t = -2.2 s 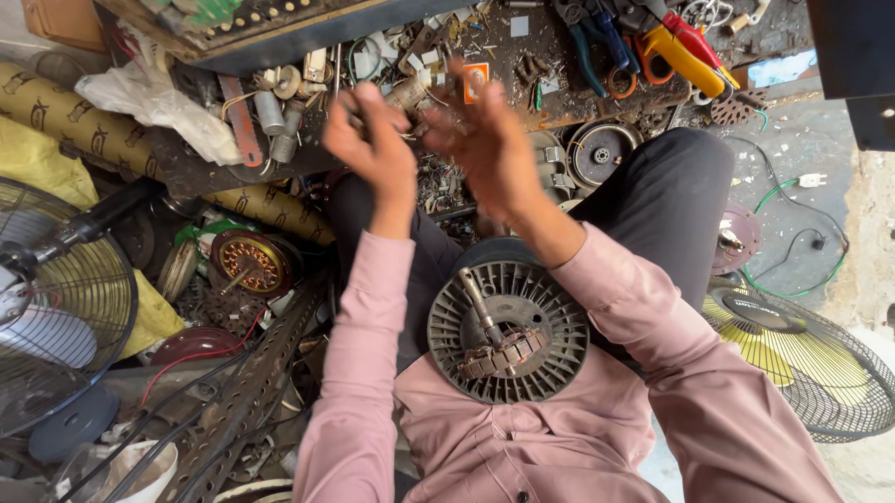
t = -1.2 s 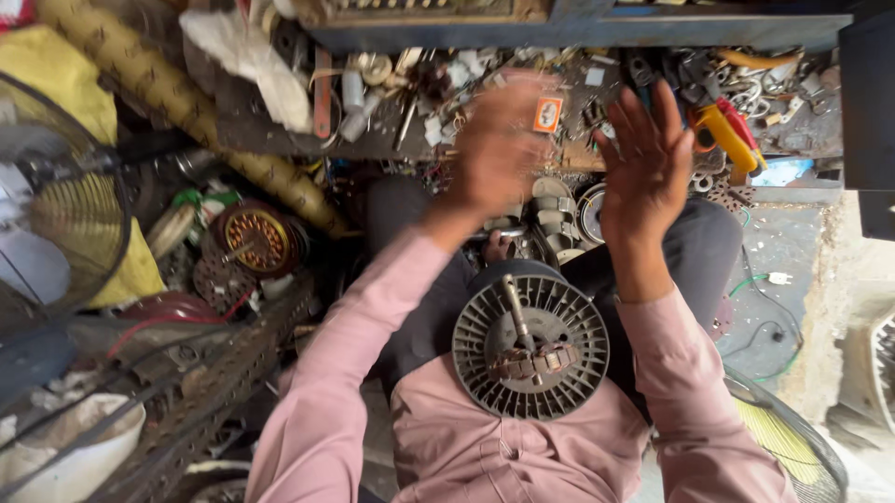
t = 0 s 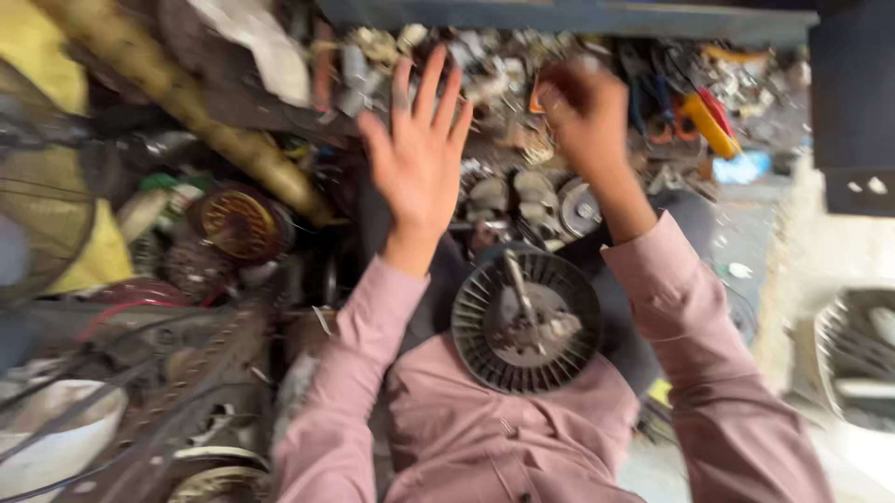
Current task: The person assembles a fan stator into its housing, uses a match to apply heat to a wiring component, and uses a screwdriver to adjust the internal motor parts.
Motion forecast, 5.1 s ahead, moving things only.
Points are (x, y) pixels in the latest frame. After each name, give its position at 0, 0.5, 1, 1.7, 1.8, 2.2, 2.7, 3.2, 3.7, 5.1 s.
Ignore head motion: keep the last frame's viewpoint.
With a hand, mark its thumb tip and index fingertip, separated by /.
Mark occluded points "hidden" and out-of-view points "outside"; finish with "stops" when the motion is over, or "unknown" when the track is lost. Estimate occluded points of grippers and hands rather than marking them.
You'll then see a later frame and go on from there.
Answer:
fan stator with copper windings and shaft: (536, 331) (536, 331) (536, 331) (536, 331) (537, 326) (664, 337) (616, 404) (615, 410) (592, 389) (583, 391)
left hand: (372, 126)/(416, 67) (320, 211)/(381, 142) (308, 242)/(291, 208) (366, 291)/(392, 280) (376, 308)/(399, 300) (245, 288)/(220, 261) (426, 369)/(375, 307) (422, 382)/(365, 323) (551, 443)/(544, 416) (564, 430)/(565, 407)
right hand: (534, 102)/(535, 90) (567, 93)/(572, 89) (648, 213)/(711, 162) (500, 334)/(551, 288) (510, 327)/(559, 287) (719, 352)/(684, 277) (698, 400)/(606, 332) (701, 415)/(589, 327) (671, 406)/(566, 306) (650, 413)/(550, 308)

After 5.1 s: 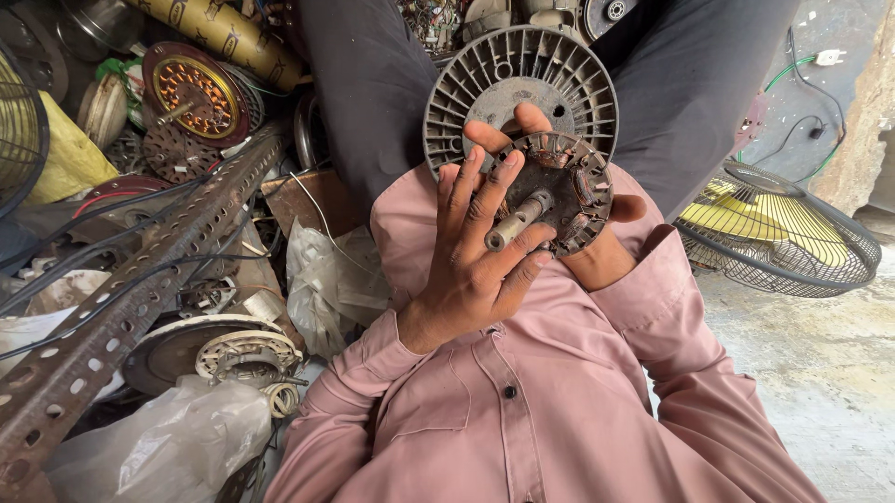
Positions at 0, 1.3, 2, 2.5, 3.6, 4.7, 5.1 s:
fan stator with copper windings and shaft: (550, 194) (563, 211) (557, 205) (553, 201) (517, 142) (515, 137) (505, 135)
left hand: (545, 251)/(547, 227) (535, 213)/(532, 173) (506, 237)/(494, 212) (513, 227)/(519, 221) (548, 91)/(536, 72) (504, 163)/(471, 99) (377, 11)/outside
right hand: (644, 215)/(515, 107) (665, 167)/(524, 152) (660, 170)/(518, 155) (651, 167)/(509, 154) (746, 164)/(682, 102) outside outside

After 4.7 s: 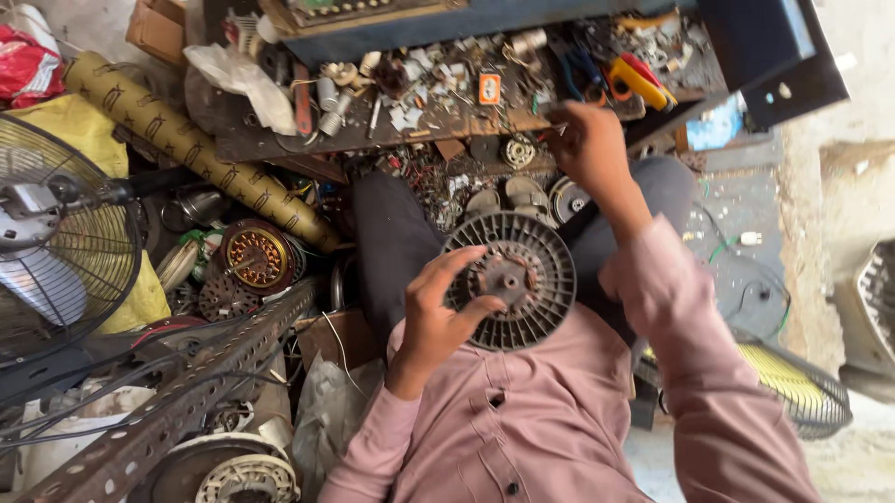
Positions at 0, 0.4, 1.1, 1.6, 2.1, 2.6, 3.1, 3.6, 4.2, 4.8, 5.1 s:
orange matchbox: (489, 89) (485, 85) (496, 162) (496, 178) (495, 175) (476, 153) (474, 155) (467, 155) (482, 158) stops
left hand: (499, 296)/(474, 254) (411, 205)/(409, 187) (454, 176)/(468, 184) (483, 182)/(499, 177) (478, 177)/(485, 164) (466, 167)/(461, 150) (467, 171)/(460, 154) (458, 168)/(456, 153) (484, 174)/(479, 151) (475, 170)/(489, 152) (475, 171)/(487, 153)
right hand: (545, 138)/(548, 122) (491, 103)/(485, 64) (510, 188)/(541, 131) (497, 189)/(505, 148) (500, 172)/(505, 146) (497, 168)/(496, 156) (495, 166)/(494, 153) (499, 169)/(501, 156) (511, 159)/(516, 152) (499, 173)/(503, 162) (501, 168)/(499, 158)

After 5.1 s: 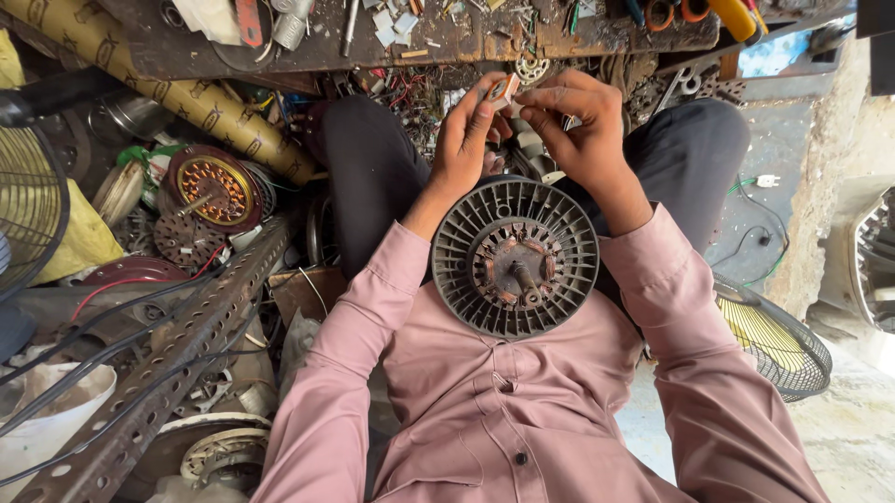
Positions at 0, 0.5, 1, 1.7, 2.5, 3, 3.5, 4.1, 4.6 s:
fan stator with copper windings and shaft: (515, 267) (515, 267) (515, 267) (515, 281) (518, 297) (517, 299) (517, 299) (525, 301) (525, 302)
orange matchbox: (503, 91) (465, 31) hidden hidden hidden hidden hidden hidden hidden
matchstick: (515, 105) (591, 126) (557, 301) (531, 292) (521, 297) (518, 296) (516, 297) (521, 300) (511, 296)
left hand: (487, 107)/(503, 78) (469, 51)/(459, 23) (452, 117)/(443, 134) (491, 332)/(513, 243) (579, 310)/(564, 330) stops
right hand: (524, 111)/(523, 99) (597, 148)/(605, 145) (567, 313)/(579, 311) (544, 305)/(554, 302) (538, 313)/(571, 335) (534, 311)/(572, 337) (531, 313)/(568, 335) (535, 314)/(570, 335) (522, 311)/(561, 337)

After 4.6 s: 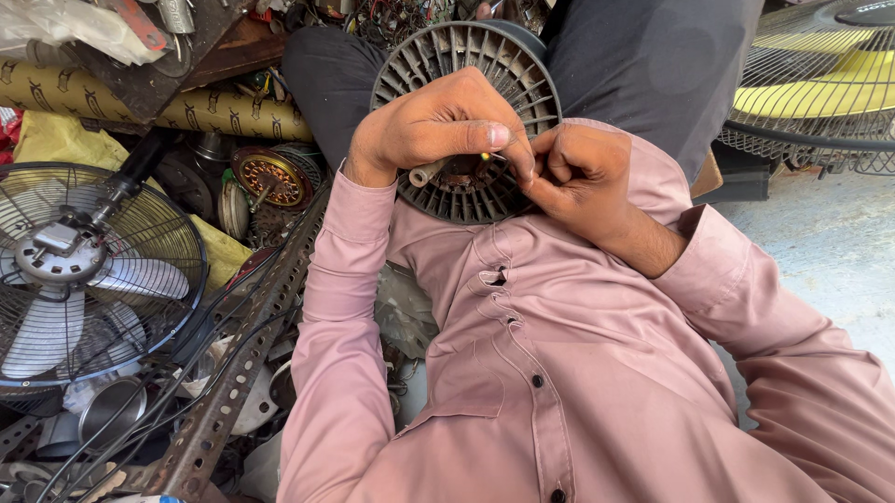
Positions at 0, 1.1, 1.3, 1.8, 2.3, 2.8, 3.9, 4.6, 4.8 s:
fan stator with copper windings and shaft: (463, 161) (468, 162) (468, 164) (465, 166) (464, 166) (465, 166) (465, 167) (458, 131) (461, 132)
matchstick: (498, 156) (493, 187) (491, 195) (483, 191) (482, 195) (481, 197) (481, 199) hidden hidden
left hand: (500, 143)/(524, 174) (500, 141)/(524, 168) (499, 140)/(525, 166) (499, 140)/(523, 167) (499, 142)/(522, 168) (498, 142)/(521, 167) (499, 138)/(521, 162) (378, 138)/(389, 80) (434, 169)/(426, 122)
right hand: (519, 168)/(576, 179) (514, 191)/(556, 201) (512, 197)/(554, 205) (504, 194)/(554, 204) (502, 200)/(556, 207) (501, 201)/(553, 209) (503, 201)/(558, 210) outside outside

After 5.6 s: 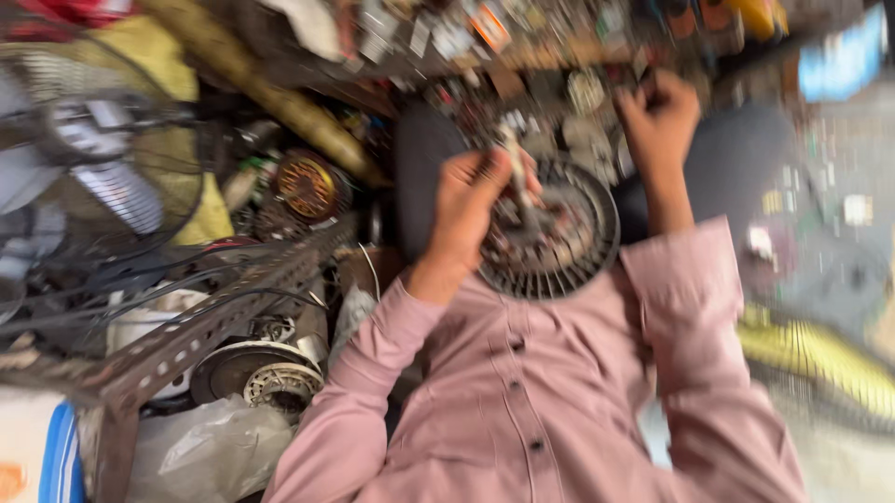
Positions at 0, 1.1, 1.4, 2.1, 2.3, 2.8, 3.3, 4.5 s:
fan stator with copper windings and shaft: (533, 231) (585, 284) (590, 313) (515, 245) (513, 236) (531, 251) (539, 252) (562, 266)
left hand: (503, 158)/(530, 171) (575, 214)/(605, 192) (570, 243)/(614, 209) (468, 174)/(500, 192) (481, 178)/(505, 191) (507, 179)/(540, 180) (531, 189)/(556, 197) (563, 210)/(585, 220)
right hand: (622, 95)/(644, 112) (613, 77)/(632, 89) (613, 76)/(634, 91) (703, 18)/outside outside outside outside (793, 387)/(836, 373)

